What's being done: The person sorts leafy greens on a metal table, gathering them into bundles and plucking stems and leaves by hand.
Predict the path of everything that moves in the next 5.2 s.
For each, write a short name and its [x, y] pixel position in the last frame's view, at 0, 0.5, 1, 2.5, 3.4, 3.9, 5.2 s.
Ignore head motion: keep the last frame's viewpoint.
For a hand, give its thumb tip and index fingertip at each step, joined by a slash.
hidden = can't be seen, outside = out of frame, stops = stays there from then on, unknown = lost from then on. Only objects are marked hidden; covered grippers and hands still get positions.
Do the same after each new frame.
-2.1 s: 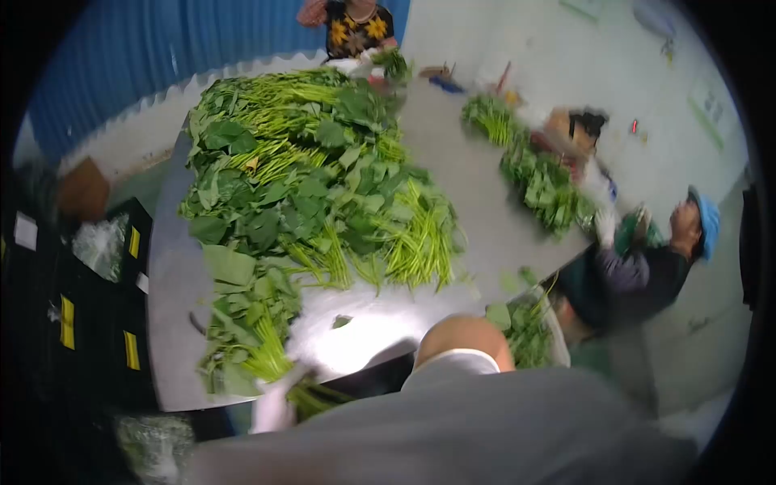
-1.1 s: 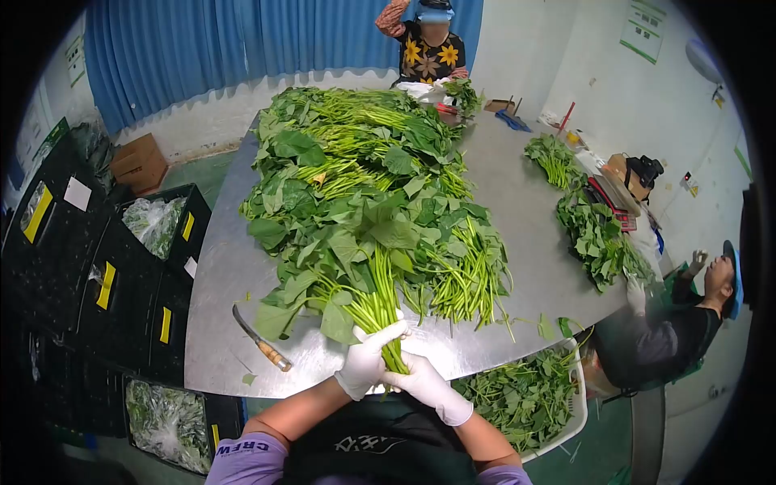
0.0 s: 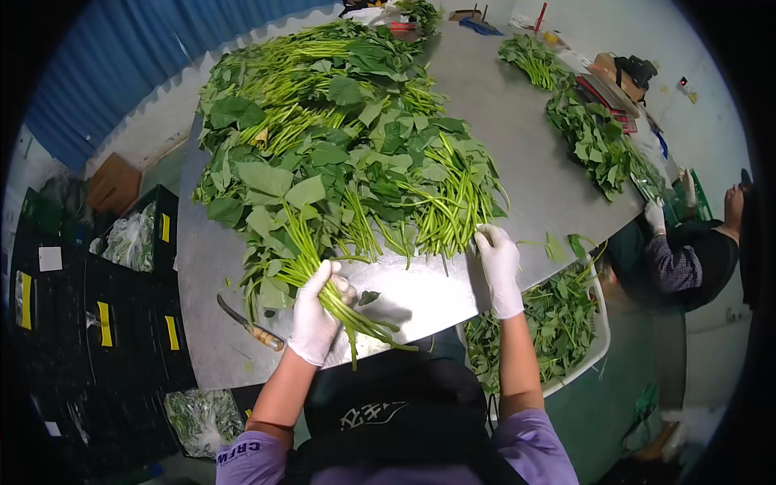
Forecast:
bunch of leafy green stems: [299, 249] [293, 256] [273, 268] [336, 229] [324, 246] [300, 249] [284, 258]
left hand: [321, 262]/[335, 268] [327, 271]/[340, 277] [310, 281]/[322, 284] [393, 248]/[395, 241] [370, 274]/[364, 261] [331, 273]/[330, 247] [334, 267]/[335, 255]
right hand: [480, 234]/[483, 229] [483, 197]/[483, 202] [467, 182]/[467, 179] [433, 285]/[429, 274] [427, 276]/[424, 282] [465, 237]/[463, 227] [387, 281]/[387, 274]

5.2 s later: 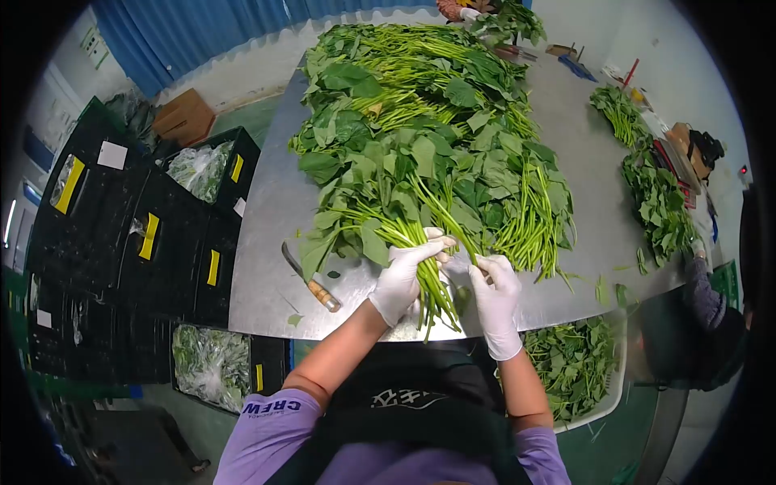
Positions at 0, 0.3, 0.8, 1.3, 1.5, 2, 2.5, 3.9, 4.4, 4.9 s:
bunch of leafy green stems: [390, 221] [395, 221] [416, 220] [370, 202] [388, 212] [395, 218] [398, 220] [342, 202] [370, 210] [384, 216]
left hand: [437, 242]/[438, 233] [442, 250]/[441, 238] [463, 258]/[455, 242] [421, 229]/[410, 212] [426, 237]/[419, 220] [432, 243]/[432, 234] [436, 247]/[436, 238] [377, 219]/[369, 204] [405, 237]/[395, 218] [425, 246]/[418, 230]
right hand: [473, 271]/[476, 264] [475, 278]/[480, 274] [463, 286]/[460, 284] [578, 266]/[575, 252] [534, 230]/[538, 224] [521, 221]/[528, 222] [543, 217]/[535, 210] [565, 256]/[569, 243] [599, 264]/[595, 254] [525, 232]/[534, 240]

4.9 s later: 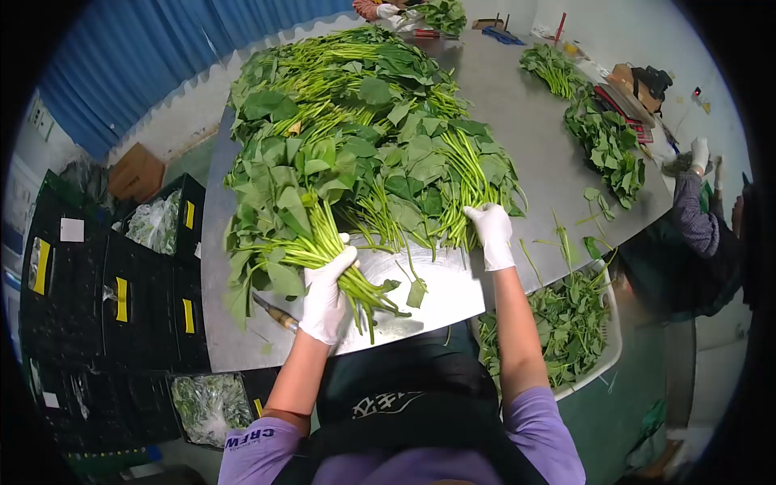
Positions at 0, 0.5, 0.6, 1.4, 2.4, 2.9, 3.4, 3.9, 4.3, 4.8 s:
bunch of leafy green stems: [306, 233] [303, 237] [305, 236] [308, 203] [283, 204] [254, 208] [316, 207] [263, 206] [284, 205] [361, 200]
left hand: [352, 252]/[343, 238] [344, 251]/[340, 242] [344, 253]/[341, 244] [350, 221]/[354, 217] [316, 224]/[322, 218] [291, 219]/[293, 211] [354, 232]/[356, 224] [297, 220]/[296, 210] [316, 236]/[313, 220] [400, 234]/[406, 224]
right hand: [466, 211]/[479, 216] [464, 196]/[464, 191] [458, 197]/[456, 189] [384, 259]/[377, 247] [461, 217]/[457, 218] [532, 215]/[536, 213] [390, 260]/[385, 253] [587, 254]/[574, 231] [542, 216]/[549, 217] [462, 242]/[456, 244]

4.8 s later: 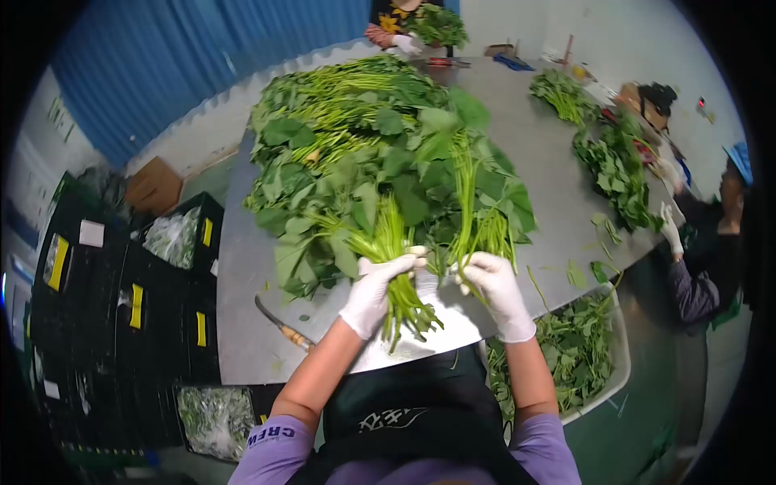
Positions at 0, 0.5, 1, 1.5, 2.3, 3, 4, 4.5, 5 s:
bunch of leafy green stems: [373, 228] [322, 223] [297, 235] [255, 251] [249, 261] [274, 250] [329, 243] [260, 249] [252, 260]
left hand: [409, 260]/[414, 251] [360, 253]/[357, 240] [333, 261]/[332, 249] [292, 269]/[287, 257] [289, 276]/[287, 266] [311, 271]/[314, 268] [366, 277]/[370, 270] [301, 259]/[300, 256] [290, 273]/[287, 269]
right hand: [466, 269]/[461, 270] [530, 261]/[527, 255] [530, 242]/[531, 244] [597, 267]/[587, 249] [434, 239]/[427, 242] [471, 244]/[460, 245] [388, 308]/[391, 316] [398, 318]/[395, 316] [367, 255]/[390, 261]

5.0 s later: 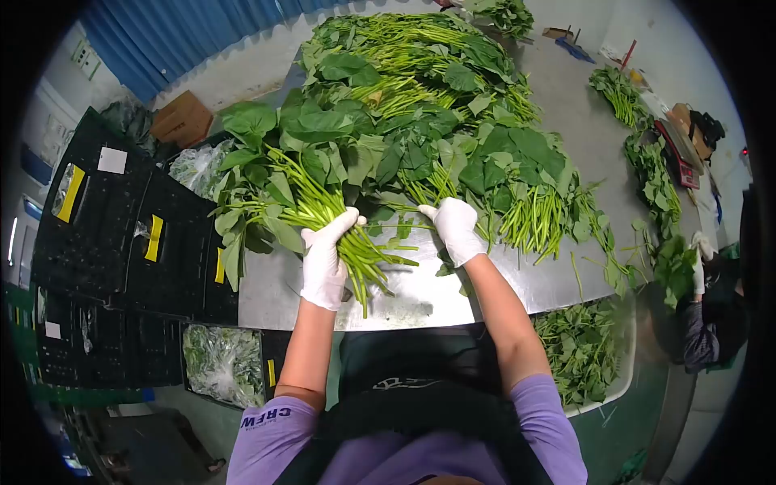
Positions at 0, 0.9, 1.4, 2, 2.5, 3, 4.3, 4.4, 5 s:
bunch of leafy green stems: [309, 194] [366, 193] [405, 187] [429, 188] [432, 189] [403, 183] [394, 175] [390, 177] [407, 180]
left hand: [353, 214]/[348, 210] [402, 234]/[398, 219] [437, 229]/[437, 221] [474, 226]/[476, 220] [463, 216]/[463, 216] [433, 207]/[434, 205] [424, 203]/[426, 206] [424, 204]/[423, 206] [447, 216]/[442, 203]
right hand: [423, 208]/[444, 219] [598, 241]/[604, 235] [632, 235]/[629, 233] [513, 226]/[518, 220] [526, 262]/[528, 251] [568, 241]/[570, 237] [499, 227]/[495, 215] [486, 237]/[484, 224] [474, 257]/[471, 257]

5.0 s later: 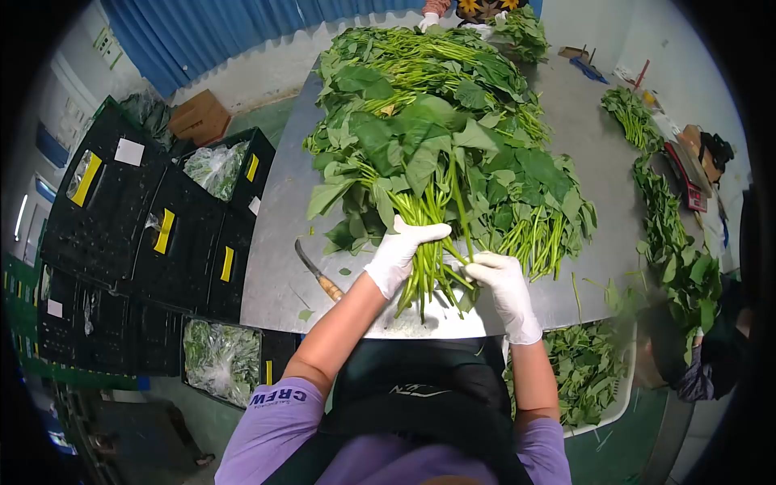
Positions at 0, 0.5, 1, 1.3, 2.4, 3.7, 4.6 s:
bunch of leafy green stems: [410, 194] [425, 198] [448, 207] [420, 192] [340, 181] [455, 311] [561, 364]
curved knife with wooden handle: [319, 275] [319, 275] [319, 275] [319, 275] [319, 275] [591, 335] [541, 428]
left hand: [447, 230]/[442, 218] [460, 233]/[448, 219] [477, 254]/[473, 235] [457, 235]/[450, 224] [348, 254]/[373, 240] [487, 292]/[491, 287] [594, 359]/[592, 351]
right hand: [470, 272]/[468, 272] [536, 273]/[540, 246] [507, 277]/[511, 270] [605, 301]/[593, 273] [356, 297]/[351, 280] [569, 341]/[574, 340] [534, 425]/[534, 429]

